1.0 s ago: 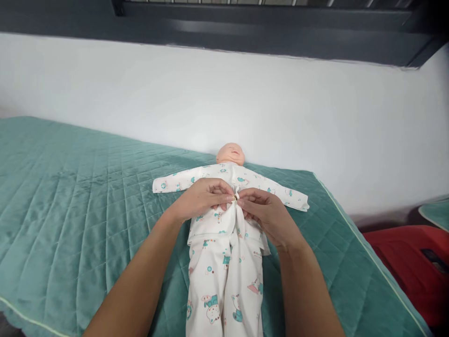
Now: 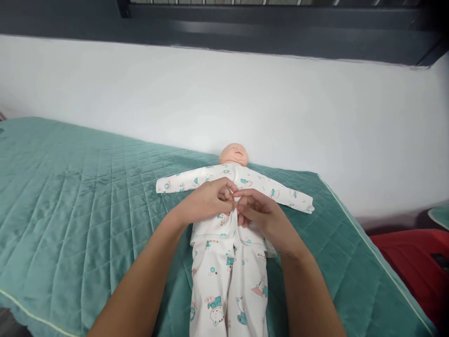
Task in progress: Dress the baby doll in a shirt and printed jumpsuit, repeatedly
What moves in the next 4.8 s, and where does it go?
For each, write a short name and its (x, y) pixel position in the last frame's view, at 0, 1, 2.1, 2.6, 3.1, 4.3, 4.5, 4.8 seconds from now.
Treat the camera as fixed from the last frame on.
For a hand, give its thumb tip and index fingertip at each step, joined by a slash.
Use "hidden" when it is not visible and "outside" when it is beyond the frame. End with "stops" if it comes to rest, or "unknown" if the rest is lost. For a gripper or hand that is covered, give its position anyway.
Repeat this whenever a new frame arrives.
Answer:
left hand: (233, 206)/(238, 197) (236, 207)/(236, 197) (228, 208)/(233, 203) (236, 208)/(232, 210) (231, 206)/(232, 209) (230, 207)/(230, 207) (234, 210)/(233, 210) (228, 207)/(231, 212)

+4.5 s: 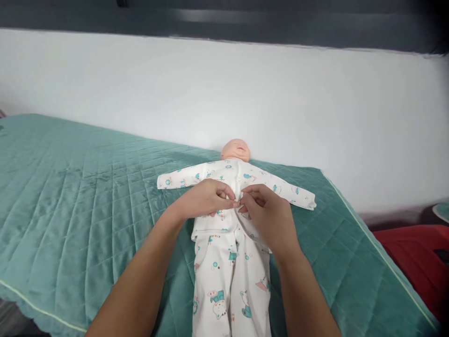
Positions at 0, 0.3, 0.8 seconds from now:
left hand: (236, 206)/(235, 206) (231, 203)/(233, 208) (227, 203)/(231, 207)

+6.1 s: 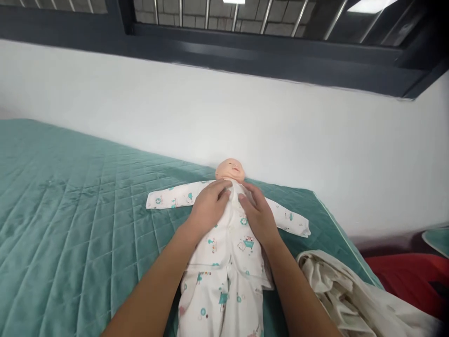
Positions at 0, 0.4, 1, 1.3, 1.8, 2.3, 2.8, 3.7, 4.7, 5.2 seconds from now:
left hand: (229, 191)/(236, 185) (232, 191)/(237, 183) (231, 192)/(239, 187) (233, 196)/(238, 200) (234, 202)/(239, 206) (233, 201)/(239, 206) (234, 201)/(232, 207) (228, 232)/(232, 232) (232, 233)/(230, 230) (231, 215)/(223, 214)
right hand: (241, 195)/(240, 184) (239, 196)/(236, 187) (239, 197)/(234, 185) (240, 217)/(239, 203) (239, 221)/(234, 209) (238, 222)/(232, 208) (237, 222)/(236, 205) (232, 231)/(239, 205) (235, 231)/(234, 228) (269, 223)/(269, 219)

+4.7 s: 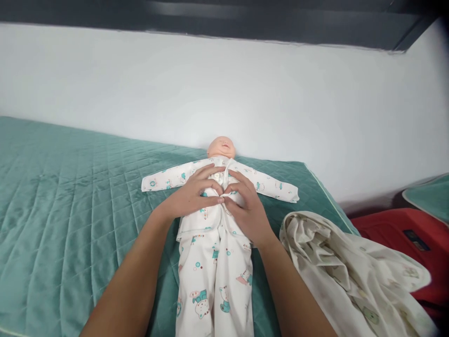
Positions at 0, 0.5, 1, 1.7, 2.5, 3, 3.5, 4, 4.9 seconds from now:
white printed baby shirt: (221, 194) (220, 186) (220, 186) (196, 183) (178, 192) (182, 206) (181, 200) (182, 203) (184, 198)
left hand: (224, 200)/(223, 198) (222, 184)/(214, 184) (214, 175)/(212, 181) (196, 172)/(191, 172) (165, 177)/(167, 166) (187, 174)/(192, 165) (178, 170)/(183, 165) (181, 171)/(184, 165) (174, 170)/(180, 161)
right hand: (227, 198)/(226, 195) (257, 187)/(258, 184) (234, 186)/(237, 179) (246, 182)/(250, 176) (265, 176)/(262, 170) (252, 171)/(244, 166) (267, 174)/(260, 173) (208, 160)/(204, 154) (190, 171)/(183, 165)

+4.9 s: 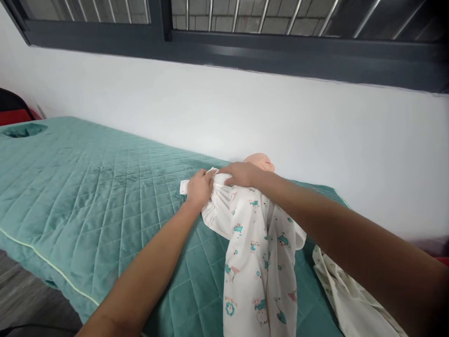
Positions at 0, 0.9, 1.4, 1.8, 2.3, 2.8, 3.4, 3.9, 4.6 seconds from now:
white printed baby shirt: (217, 206) (218, 207) (216, 208) (301, 217) (318, 224) (307, 222) (300, 223) (300, 222) (306, 218)
baby doll: (255, 206) (256, 206) (255, 204) (255, 204) (252, 201) (238, 194) (231, 195) (230, 189) (233, 194)
left hand: (210, 178)/(215, 171) (207, 183)/(211, 173) (207, 183)/(210, 175) (202, 186)/(202, 175) (281, 196)/(285, 194) (280, 199)/(280, 189) (276, 198)/(277, 191) (272, 186)/(273, 181) (271, 191)/(272, 183)
right hand: (226, 182)/(218, 175) (223, 184)/(219, 176) (277, 182)/(272, 176) (297, 197)/(290, 186) (295, 195)/(290, 192) (302, 195)/(295, 193) (299, 197)/(293, 199) (303, 197)/(296, 195) (311, 193)/(305, 191)

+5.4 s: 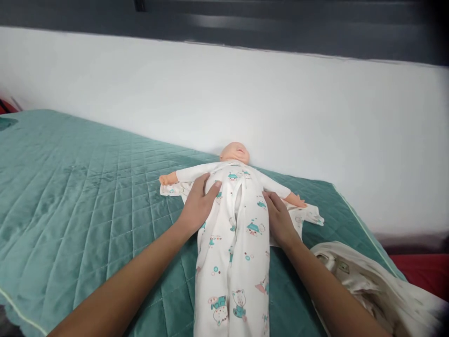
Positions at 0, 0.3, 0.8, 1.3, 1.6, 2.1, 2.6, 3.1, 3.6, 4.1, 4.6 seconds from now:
white printed baby pants: (234, 248) (234, 246) (234, 261) (234, 273) (234, 279) (235, 293) (231, 305) (233, 315) (243, 294) (240, 307) (240, 333)
left hand: (219, 180)/(213, 171) (237, 173)/(232, 163) (236, 184)/(231, 180) (239, 194)/(235, 193) (236, 196)/(225, 200) (205, 215)/(200, 222) (212, 228)/(204, 218) (214, 227)/(209, 216) (225, 211)/(220, 204) (221, 254)/(214, 247) (222, 254)/(215, 241)
right hand: (263, 192)/(258, 198) (263, 191)/(261, 183) (247, 203)/(258, 177) (245, 207)/(249, 196) (247, 207)/(248, 210) (251, 209)/(250, 210) (252, 231)/(251, 229) (251, 250)/(251, 242) (256, 235)/(265, 225) (257, 240)/(261, 240) (256, 293)/(263, 309)

